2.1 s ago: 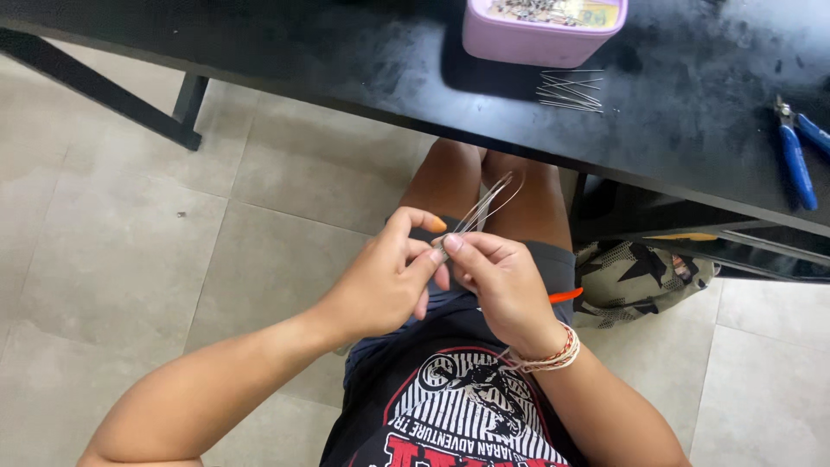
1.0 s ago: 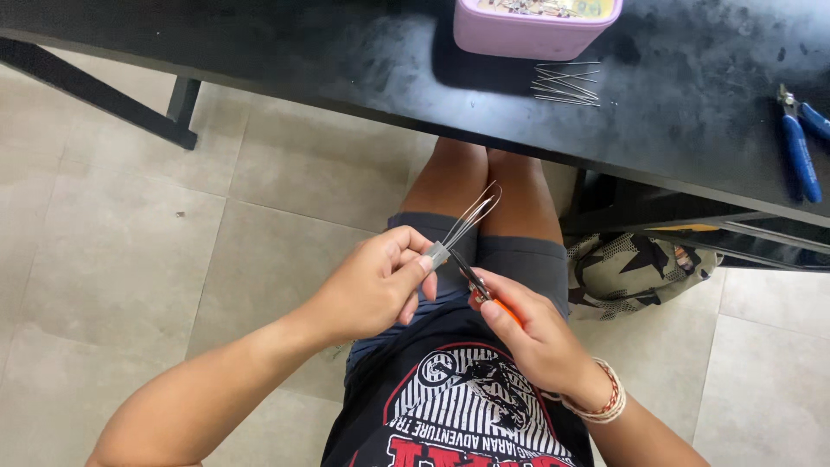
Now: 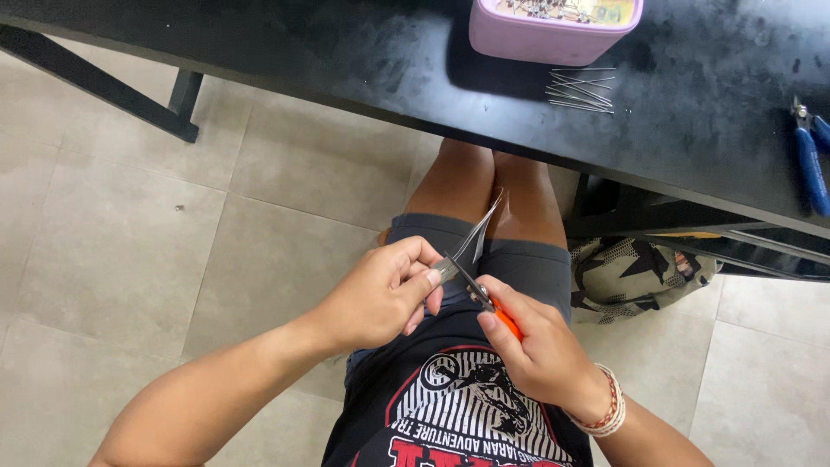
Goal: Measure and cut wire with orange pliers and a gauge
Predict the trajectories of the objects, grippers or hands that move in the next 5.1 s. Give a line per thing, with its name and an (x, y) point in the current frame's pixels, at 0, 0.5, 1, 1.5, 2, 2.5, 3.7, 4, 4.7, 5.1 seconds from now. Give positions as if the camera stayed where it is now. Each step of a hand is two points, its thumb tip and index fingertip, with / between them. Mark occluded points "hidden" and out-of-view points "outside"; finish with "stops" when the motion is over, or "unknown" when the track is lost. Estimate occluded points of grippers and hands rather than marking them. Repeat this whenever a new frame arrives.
orange-handled cutting pliers: (490, 305) (526, 317) (538, 324) stops
flat metal ruler gauge: (437, 274) (461, 169) (488, 47) (688, 6) (546, 157) (546, 210) (720, 168) (676, 178) (766, 147) (701, 213)
bundle of long thin wires: (477, 230) (529, 181) (529, 181) (511, 173) (576, 180) (595, 233) (649, 208) (656, 216) (724, 214) (700, 228)
left hand: (439, 270)/(442, 280) (473, 215)/(494, 210) (598, 91)/(600, 96) (710, 12)/outside (546, 168)/(568, 143) (615, 224)/(615, 211) (651, 187)/(703, 166) (808, 234)/outside (800, 181)/outside outside
right hand: (487, 319)/(483, 282) (511, 331)/(512, 295) (544, 260)/(549, 233) (494, 178)/(492, 175) (534, 201)/(531, 192) (551, 263)/(537, 263) (639, 235)/(616, 214) (654, 234)/(639, 209) (724, 234)/(718, 188) (707, 255)/(706, 199)

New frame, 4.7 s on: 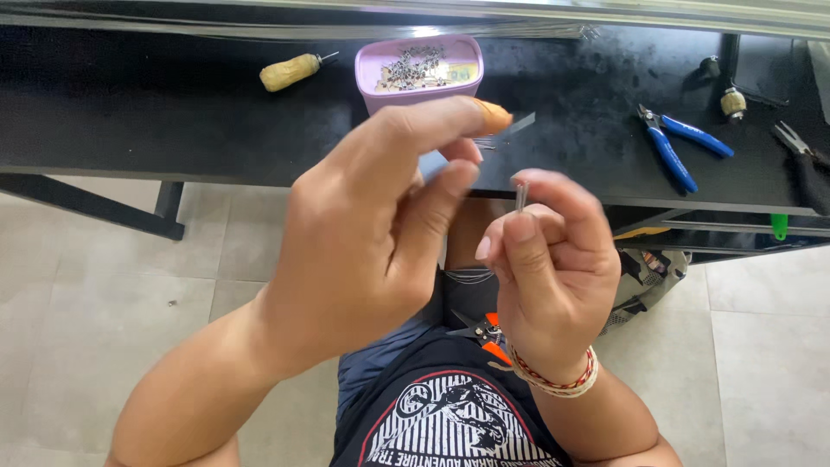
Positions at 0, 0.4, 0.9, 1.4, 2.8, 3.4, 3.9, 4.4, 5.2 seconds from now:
flat metal ruler gauge: (437, 161) (443, 206) (464, 168) (485, 184) (466, 195) (496, 167) (367, 257) (331, 322) (351, 306)
bundle of long thin wires: (520, 205) (506, 218) (523, 211) hidden hidden hidden (446, 240) (393, 292) (386, 287)
left hand: (467, 176)/(496, 129) (516, 195)/(508, 164) (517, 190)/(555, 104) (524, 195)/(574, 149) (580, 176)/(576, 157) (529, 171)/(531, 174) (366, 265)/(380, 243) (334, 272)/(367, 324) (350, 309)/(351, 331)
right hand: (522, 219)/(519, 188) (515, 236)/(514, 198) (529, 229)/(510, 212) (543, 223)/(524, 214) (563, 214)/(539, 212) (533, 223)/(517, 202) (465, 201)/(456, 205) (395, 291)/(389, 302) (386, 275)/(380, 249)

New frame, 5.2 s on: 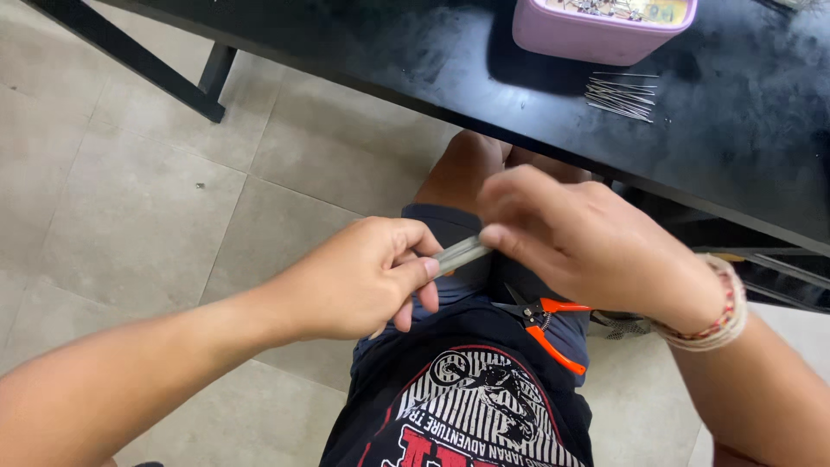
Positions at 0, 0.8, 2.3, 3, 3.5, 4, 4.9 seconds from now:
orange-handled cutting pliers: (542, 322) (542, 322) (519, 310) (514, 304) (517, 304) (553, 322) (600, 323)
flat metal ruler gauge: (438, 263) (442, 248) (457, 266) (459, 270) (463, 267) (562, 82) (516, 64)
bundle of long thin wires: (469, 249) (505, 201) (498, 231) (502, 235) (542, 197) (542, 197) (534, 222)
left hand: (436, 266)/(432, 291) (437, 252)/(455, 240) (461, 263)/(456, 281) (462, 268)/(461, 284) (466, 268)/(463, 281) (516, 95)/(544, 94) (636, 73)/(677, 63)
right hand: (490, 241)/(490, 207) (476, 220)/(471, 242) (519, 326)/(498, 289) (507, 324)/(493, 286) (506, 320)/(498, 291) (545, 326)/(538, 297) (522, 212)/(523, 204)

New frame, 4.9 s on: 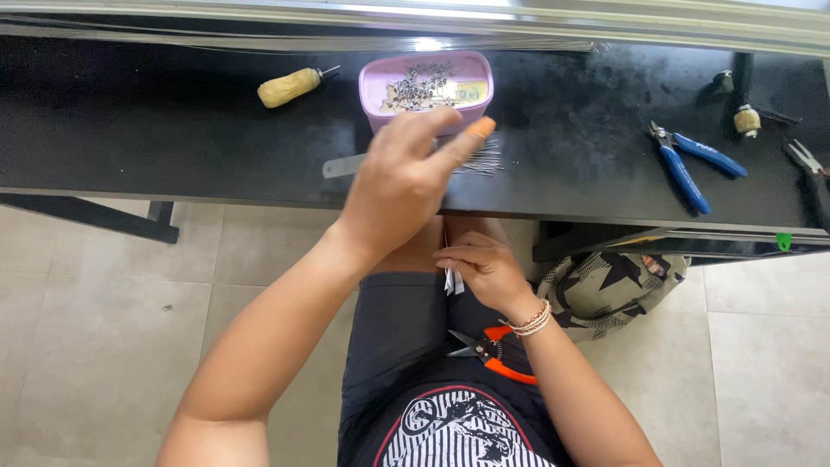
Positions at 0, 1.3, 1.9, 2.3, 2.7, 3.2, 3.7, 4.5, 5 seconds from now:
flat metal ruler gauge: (363, 163) (451, 267) (487, 261) (447, 251) (458, 253) (508, 237) (448, 213) (329, 362) (356, 343)
bundle of long thin wires: (450, 267) (500, 261) (521, 247) (526, 243) (531, 240) (537, 235) (514, 219) (372, 330) (375, 330)
left hand: (454, 147)/(480, 133) (505, 270)/(508, 268) (457, 263)/(477, 246) (536, 284)/(566, 228) (554, 267)/(571, 234) (537, 263)/(544, 228) (469, 255)/(467, 195) (338, 308)/(363, 361) (353, 329)/(369, 359)
right hand: (440, 260)/(438, 254) (501, 289)/(488, 284) (523, 269)/(514, 252) (529, 272)/(521, 256) (540, 267)/(533, 254) (542, 261)/(535, 233) (513, 235)/(503, 227) (386, 325)/(393, 338) (387, 327)/(392, 330)

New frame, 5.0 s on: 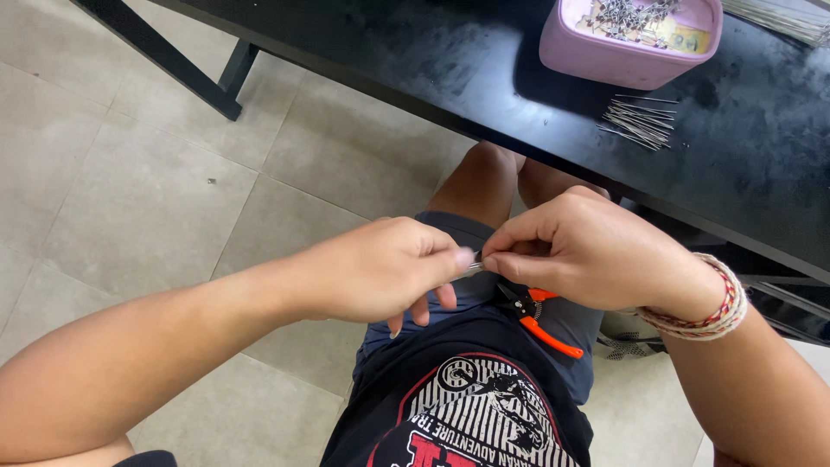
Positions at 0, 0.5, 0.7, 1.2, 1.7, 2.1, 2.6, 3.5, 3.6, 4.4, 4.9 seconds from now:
orange-handled cutting pliers: (534, 314) (534, 314) (534, 314) (534, 314) (539, 314) (579, 308) (523, 296) (525, 309) (525, 310) (565, 335) (565, 335)
flat metal ruler gauge: (460, 270) (442, 262) (449, 256) (465, 257) (456, 248) (471, 244) (481, 259) (478, 265) (481, 264) (558, 71) (677, 50)
bundle of long thin wires: (477, 265) (491, 242) (497, 233) (510, 228) (484, 226) (498, 228) (514, 245) (512, 248) (538, 221) (538, 221) (507, 224)
left hand: (468, 253)/(465, 292) (430, 266)/(434, 292) (426, 264)/(444, 278) (462, 262)/(468, 239) (460, 245)/(463, 251) (478, 243)/(469, 260) (481, 259)/(480, 271) (483, 263)/(477, 274) (484, 263)/(478, 274) (642, 121)/(662, 138) (749, 71)/outside
right hand: (492, 266)/(489, 271) (524, 226)/(525, 211) (499, 251)/(488, 251) (485, 238)/(487, 262) (528, 340)/(540, 291) (573, 343)/(565, 289) (522, 307)/(498, 275) (517, 319)/(507, 294) (517, 319)/(510, 292) (569, 291)/(562, 268) (532, 210)/(527, 207)

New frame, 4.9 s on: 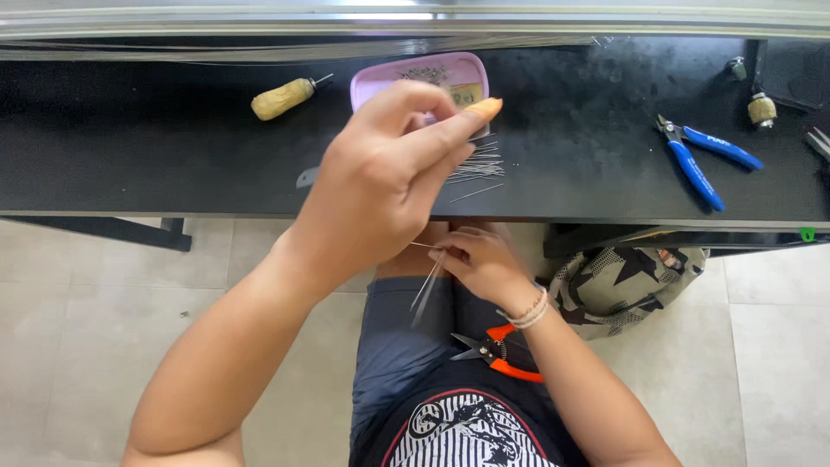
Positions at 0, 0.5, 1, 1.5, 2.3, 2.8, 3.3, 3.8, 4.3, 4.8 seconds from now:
flat metal ruler gauge: (402, 149) (411, 236) (429, 281) (416, 267) (431, 251) (422, 273) (429, 273) (470, 272) (392, 281) (337, 361)
bundle of long thin wires: (434, 266) (468, 235) (479, 243) (475, 253) (499, 242) hidden hidden hidden (496, 235) (407, 323)
left hand: (461, 144)/(491, 106) (405, 241)/(423, 220) (479, 268)/(476, 256) (482, 265)/(483, 263) (466, 263)/(500, 217) (503, 278)/(535, 213) (509, 267)/(538, 218) (519, 277)/(510, 274) (391, 297)/(393, 281) (342, 313)/(365, 368)
right hand: (436, 254)/(433, 251) (452, 256)/(446, 252) (463, 291)/(457, 304) (482, 290)/(473, 282) (502, 271)/(486, 254) (517, 274)/(504, 265) (529, 272)/(523, 266) (520, 274)/(501, 252) (483, 254)/(472, 246) (401, 330)/(399, 337)

